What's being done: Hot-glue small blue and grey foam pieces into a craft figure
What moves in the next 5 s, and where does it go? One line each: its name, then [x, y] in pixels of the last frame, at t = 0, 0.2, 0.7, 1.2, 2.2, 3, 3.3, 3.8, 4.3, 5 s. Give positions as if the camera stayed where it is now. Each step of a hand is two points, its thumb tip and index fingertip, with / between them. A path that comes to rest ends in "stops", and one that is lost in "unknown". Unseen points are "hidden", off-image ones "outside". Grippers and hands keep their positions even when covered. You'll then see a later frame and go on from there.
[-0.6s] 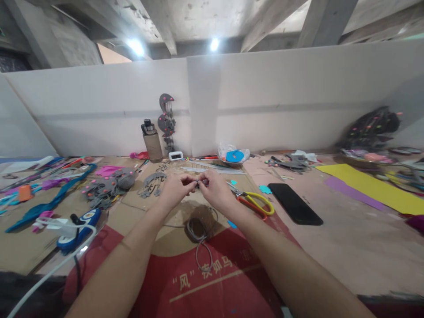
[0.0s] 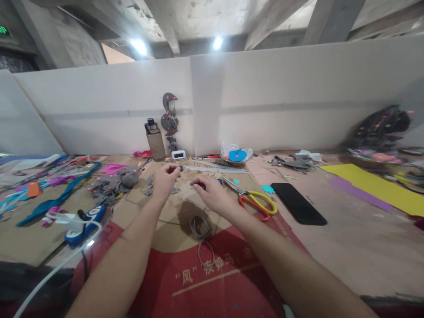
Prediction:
blue hot glue gun: [203, 182] [203, 182] [211, 184] [210, 164] [201, 168] [213, 166] [209, 182] [202, 182] stops
small grey foam piece: [180, 168] [166, 163] [170, 161] [176, 165] [180, 166] [178, 165] [186, 168] [199, 172] stops
coiled grey cord: [200, 227] [201, 236] [199, 228] stops
left hand: [181, 168]/[180, 169] [165, 160]/[163, 161] [170, 161]/[168, 161] [175, 164]/[174, 166] [180, 165]/[179, 167] [179, 164]/[177, 165] [186, 168]/[185, 167] [198, 173]/[198, 172] stops
right hand: [195, 185]/[189, 186] [174, 207]/[174, 215] [215, 190]/[217, 190] [210, 177]/[208, 170] [201, 182]/[199, 178] [209, 178]/[208, 174] [212, 180]/[218, 178] [204, 174]/[206, 171] [204, 174]/[203, 175] [202, 175]/[202, 179]

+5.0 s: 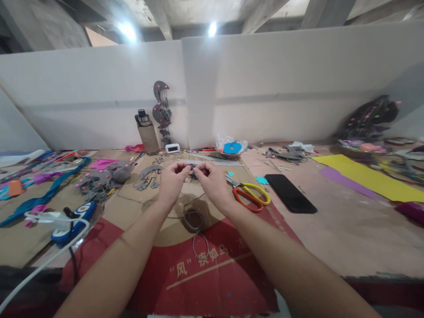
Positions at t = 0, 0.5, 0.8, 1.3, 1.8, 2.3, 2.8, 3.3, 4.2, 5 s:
blue hot glue gun: [194, 176] [194, 176] [194, 176] [194, 176] [194, 176] [194, 176] [194, 176] [194, 176] [194, 176] [205, 177]
small grey foam piece: [193, 167] [193, 167] [193, 166] [195, 167] [196, 170] [193, 168] [195, 171] [196, 171] [149, 155] [167, 156]
left hand: [192, 166]/[191, 166] [193, 166]/[190, 167] [193, 167]/[190, 168] [196, 168]/[194, 168] [198, 170]/[197, 171] [192, 167]/[191, 168] [196, 170]/[196, 171] [196, 171]/[197, 174] [149, 153]/[149, 153] [166, 155]/[165, 154]
right hand: [195, 169]/[195, 172] [195, 168]/[196, 173] [195, 168]/[197, 174] [197, 167]/[197, 165] [198, 171]/[198, 171] [196, 169]/[197, 167] [198, 170]/[198, 172] [199, 171]/[199, 174] [191, 167]/[188, 174] [209, 185]/[211, 184]

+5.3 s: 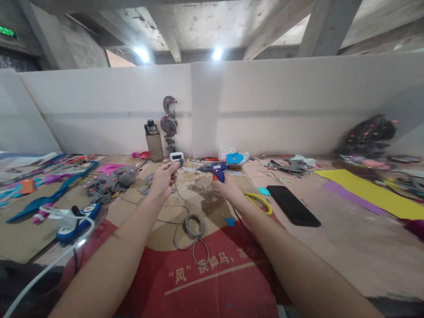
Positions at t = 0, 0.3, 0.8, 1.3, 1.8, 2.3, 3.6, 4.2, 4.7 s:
blue hot glue gun: [208, 176] [209, 164] [206, 166] [204, 168] [205, 169] [206, 169] [206, 188] stops
small grey foam piece: [180, 163] [180, 164] [181, 164] [182, 164] [183, 164] [183, 165] [200, 173] [203, 176] [203, 180]
left hand: [180, 163]/[179, 164] [180, 164]/[179, 165] [181, 163]/[179, 164] [183, 164]/[181, 164] [183, 164]/[182, 165] [184, 164]/[182, 166] [200, 171]/[199, 172] [203, 176]/[202, 176] [203, 180]/[204, 182]

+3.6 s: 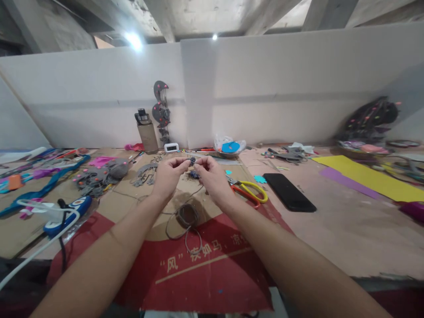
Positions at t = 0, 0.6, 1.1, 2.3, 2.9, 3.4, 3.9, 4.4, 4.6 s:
blue hot glue gun: [193, 175] [193, 175] [193, 175] [193, 175] [195, 176] [196, 176] [205, 170] [197, 153] [198, 154]
small grey foam piece: [191, 162] [195, 165] [195, 169] [188, 167] [149, 150] [148, 146] [168, 151] stops
left hand: [191, 160]/[190, 161] [195, 165]/[194, 165] [195, 170]/[196, 172] [186, 168]/[188, 169] [148, 149]/[145, 149] [148, 146]/[148, 146] [170, 152]/[167, 152] [171, 153]/[169, 155] [171, 153]/[170, 154]
right hand: [194, 165]/[196, 165] [199, 164]/[201, 167] [198, 167]/[197, 168] [194, 171]/[193, 165] [187, 175]/[183, 178] [195, 168]/[194, 182] [208, 180]/[208, 178] [197, 170]/[194, 162] [197, 170]/[195, 163]

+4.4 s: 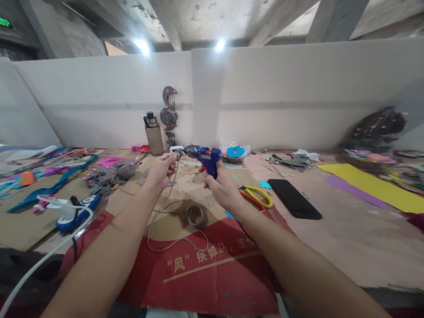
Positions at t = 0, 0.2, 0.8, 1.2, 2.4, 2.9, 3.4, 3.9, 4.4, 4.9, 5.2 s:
blue hot glue gun: [206, 156] [206, 157] [204, 160] [203, 161] hidden [201, 180] stops
small grey foam piece: [179, 154] [179, 154] [181, 155] [180, 155] [197, 163] [198, 163] [199, 164] [206, 170] [202, 174] stops
left hand: [180, 155]/[178, 157] [180, 155]/[178, 156] [183, 156]/[181, 158] [182, 156]/[179, 157] [195, 166]/[195, 165] [198, 164]/[195, 165] [199, 166]/[196, 166] [207, 172]/[205, 171] [203, 173]/[202, 174] [201, 178]/[201, 179] [203, 174]/[203, 177]
right hand: [205, 173]/[202, 165] [205, 172]/[203, 165] [203, 174]/[201, 161] [203, 174]/[201, 160] [196, 168]/[204, 164] [201, 167]/[202, 170] [202, 165]/[203, 168] [208, 169]/[209, 172] [204, 173]/[205, 176] [201, 177]/[204, 180] [205, 175]/[206, 178]

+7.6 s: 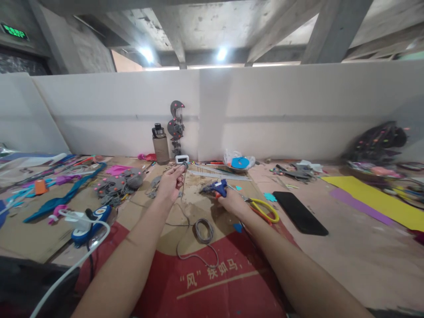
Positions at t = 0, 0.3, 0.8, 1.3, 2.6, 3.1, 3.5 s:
blue hot glue gun: hidden [217, 173] [215, 174] [215, 174] [215, 175] [216, 175] [215, 186]

